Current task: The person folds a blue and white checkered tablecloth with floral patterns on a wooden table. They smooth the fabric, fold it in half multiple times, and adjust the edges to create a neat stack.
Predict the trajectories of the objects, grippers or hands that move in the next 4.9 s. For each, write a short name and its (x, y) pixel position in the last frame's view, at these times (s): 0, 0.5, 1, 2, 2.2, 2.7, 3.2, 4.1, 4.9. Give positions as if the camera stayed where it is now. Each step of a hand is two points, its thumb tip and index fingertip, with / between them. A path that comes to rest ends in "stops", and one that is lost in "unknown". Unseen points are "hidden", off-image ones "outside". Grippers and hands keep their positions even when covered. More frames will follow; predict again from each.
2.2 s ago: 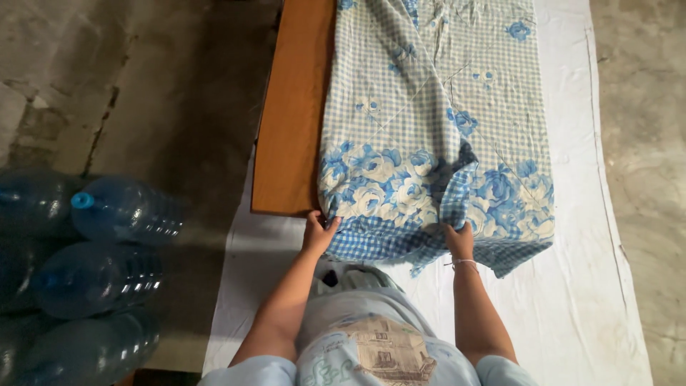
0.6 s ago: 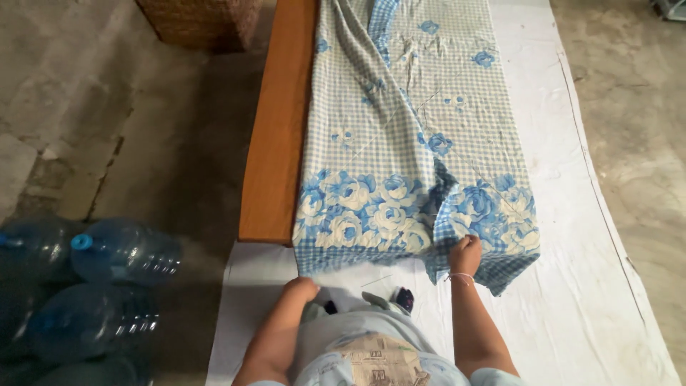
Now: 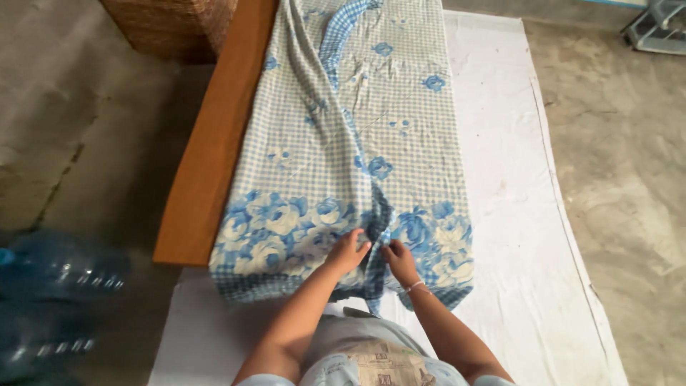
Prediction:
blue and white checkered floral tablecloth: (352, 145) (356, 149) (355, 139) (375, 133) (373, 136) (385, 132) (378, 126) (366, 116) (358, 116)
left hand: (370, 243)/(361, 231) (384, 241)/(381, 229) (387, 237)/(380, 232) (410, 221)/(393, 207) (420, 219)/(398, 206) (429, 211)/(404, 201) (397, 196)/(387, 186) (400, 183)/(399, 183) (379, 157)/(372, 150)
right hand: (383, 245)/(384, 244) (392, 252)/(391, 250) (395, 245)/(391, 240) (468, 235)/(464, 231) (489, 233)/(483, 230) (500, 206)/(495, 203) (476, 185)/(470, 183) (410, 158)/(403, 156) (428, 161)/(417, 154)

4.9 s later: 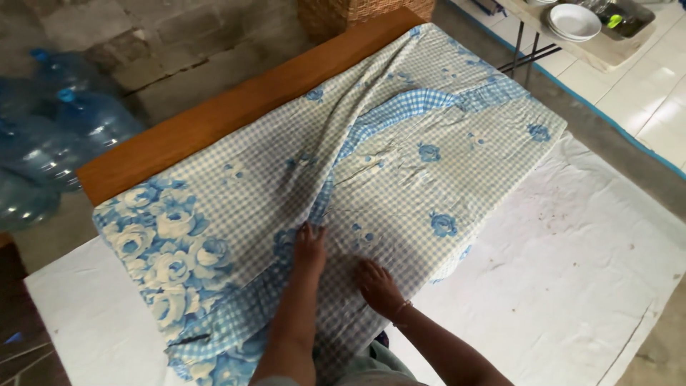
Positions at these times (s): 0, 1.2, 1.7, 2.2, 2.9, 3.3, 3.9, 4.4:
blue and white checkered floral tablecloth: (322, 188) (338, 216) (331, 209) (341, 204) (387, 191) (387, 191) (387, 191) (394, 184)
left hand: (320, 239)/(321, 228) (346, 274)/(343, 261) (357, 277)/(353, 260) (364, 272)/(355, 254) (405, 257)/(386, 246) (423, 261)/(404, 250) (448, 263)/(428, 254) (457, 242)/(437, 236)
right hand: (356, 285)/(353, 269) (391, 274)/(386, 259) (395, 258)/(394, 243) (400, 227)/(397, 212) (416, 203)/(407, 191) (418, 203)/(408, 190) (426, 209)/(415, 198) (427, 174)/(417, 164)

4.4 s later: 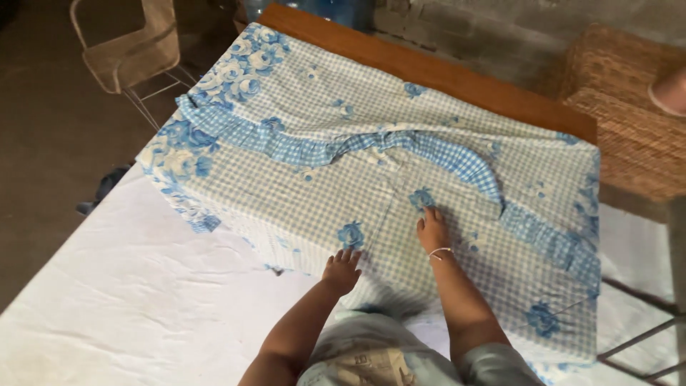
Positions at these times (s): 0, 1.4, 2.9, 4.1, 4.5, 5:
blue and white checkered floral tablecloth: (386, 188) (391, 178) (394, 172) (381, 158) (386, 165) (394, 179)
left hand: (362, 269)/(360, 250) (396, 254)/(390, 239) (390, 252)/(377, 231) (392, 248)/(379, 226) (393, 251)/(379, 233) (417, 281)/(405, 258)
right hand: (419, 217)/(424, 204) (477, 238)/(475, 236) (381, 208)/(374, 196) (349, 192)/(346, 191) (392, 209)/(387, 192) (440, 239)/(439, 222)

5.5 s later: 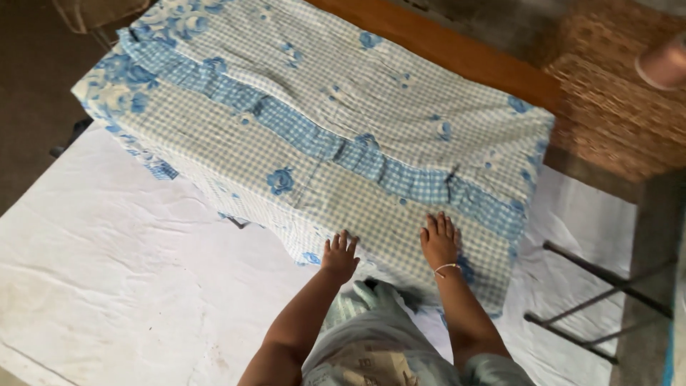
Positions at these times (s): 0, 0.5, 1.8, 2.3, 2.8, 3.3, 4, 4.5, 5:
blue and white checkered floral tablecloth: (327, 145) (334, 145) (348, 151) (356, 157) (347, 157) (343, 150) (347, 169) (357, 187) (367, 187)
left hand: (360, 258)/(355, 237) (387, 257)/(384, 236) (432, 258)/(424, 237) (424, 264)/(420, 243) (403, 266)/(403, 246) (385, 271)/(393, 245) (403, 295)/(392, 267) (423, 317)/(418, 302) (479, 329)/(463, 311)
right hand: (421, 229)/(428, 213) (486, 235)/(493, 225) (520, 247)/(517, 240) (474, 232)/(480, 216) (470, 248)/(475, 231) (480, 275)/(499, 264) (473, 309)/(478, 301) (501, 318)/(501, 310) (512, 311)/(511, 302)

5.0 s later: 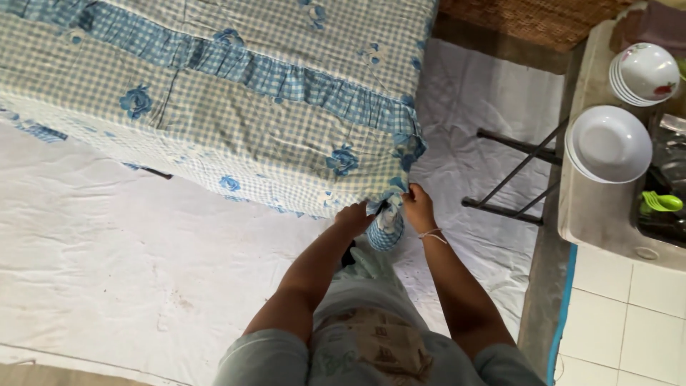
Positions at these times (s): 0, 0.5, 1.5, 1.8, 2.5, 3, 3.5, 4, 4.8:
blue and white checkered floral tablecloth: (236, 96) (228, 92) (220, 98) (219, 102) (191, 109) (203, 82) (226, 82) (221, 87) (205, 65)
left hand: (375, 216)/(365, 204) (373, 207)/(368, 210) (376, 211)/(370, 209) (352, 228)/(351, 214) (279, 235)/(276, 241) (319, 201)/(326, 204) (300, 188)/(292, 181) (313, 166)/(308, 156) (299, 117)/(306, 102)
right hand: (402, 192)/(404, 185) (398, 194)/(398, 189) (361, 245)/(361, 243) (349, 237)/(346, 240) (352, 195)/(341, 188) (377, 177)/(364, 171) (405, 154)/(396, 150) (370, 205)/(370, 183) (419, 126)/(417, 113)

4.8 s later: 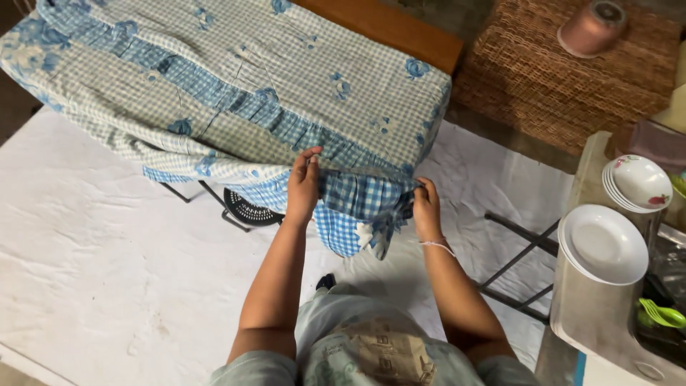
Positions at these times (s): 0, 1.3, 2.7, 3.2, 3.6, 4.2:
blue and white checkered floral tablecloth: (252, 113) (262, 102) (285, 89) (302, 83) (300, 74) (272, 72)
left hand: (312, 161)/(321, 150) (314, 109)/(324, 104) (362, 78)/(368, 65) (375, 87)/(380, 75) (372, 80)/(376, 70) (377, 63)/(380, 53)
right hand: (416, 189)/(417, 178) (359, 239)/(367, 243) (476, 165)/(474, 165) (427, 182)/(426, 178) (420, 172)/(420, 157) (452, 129)/(450, 123)

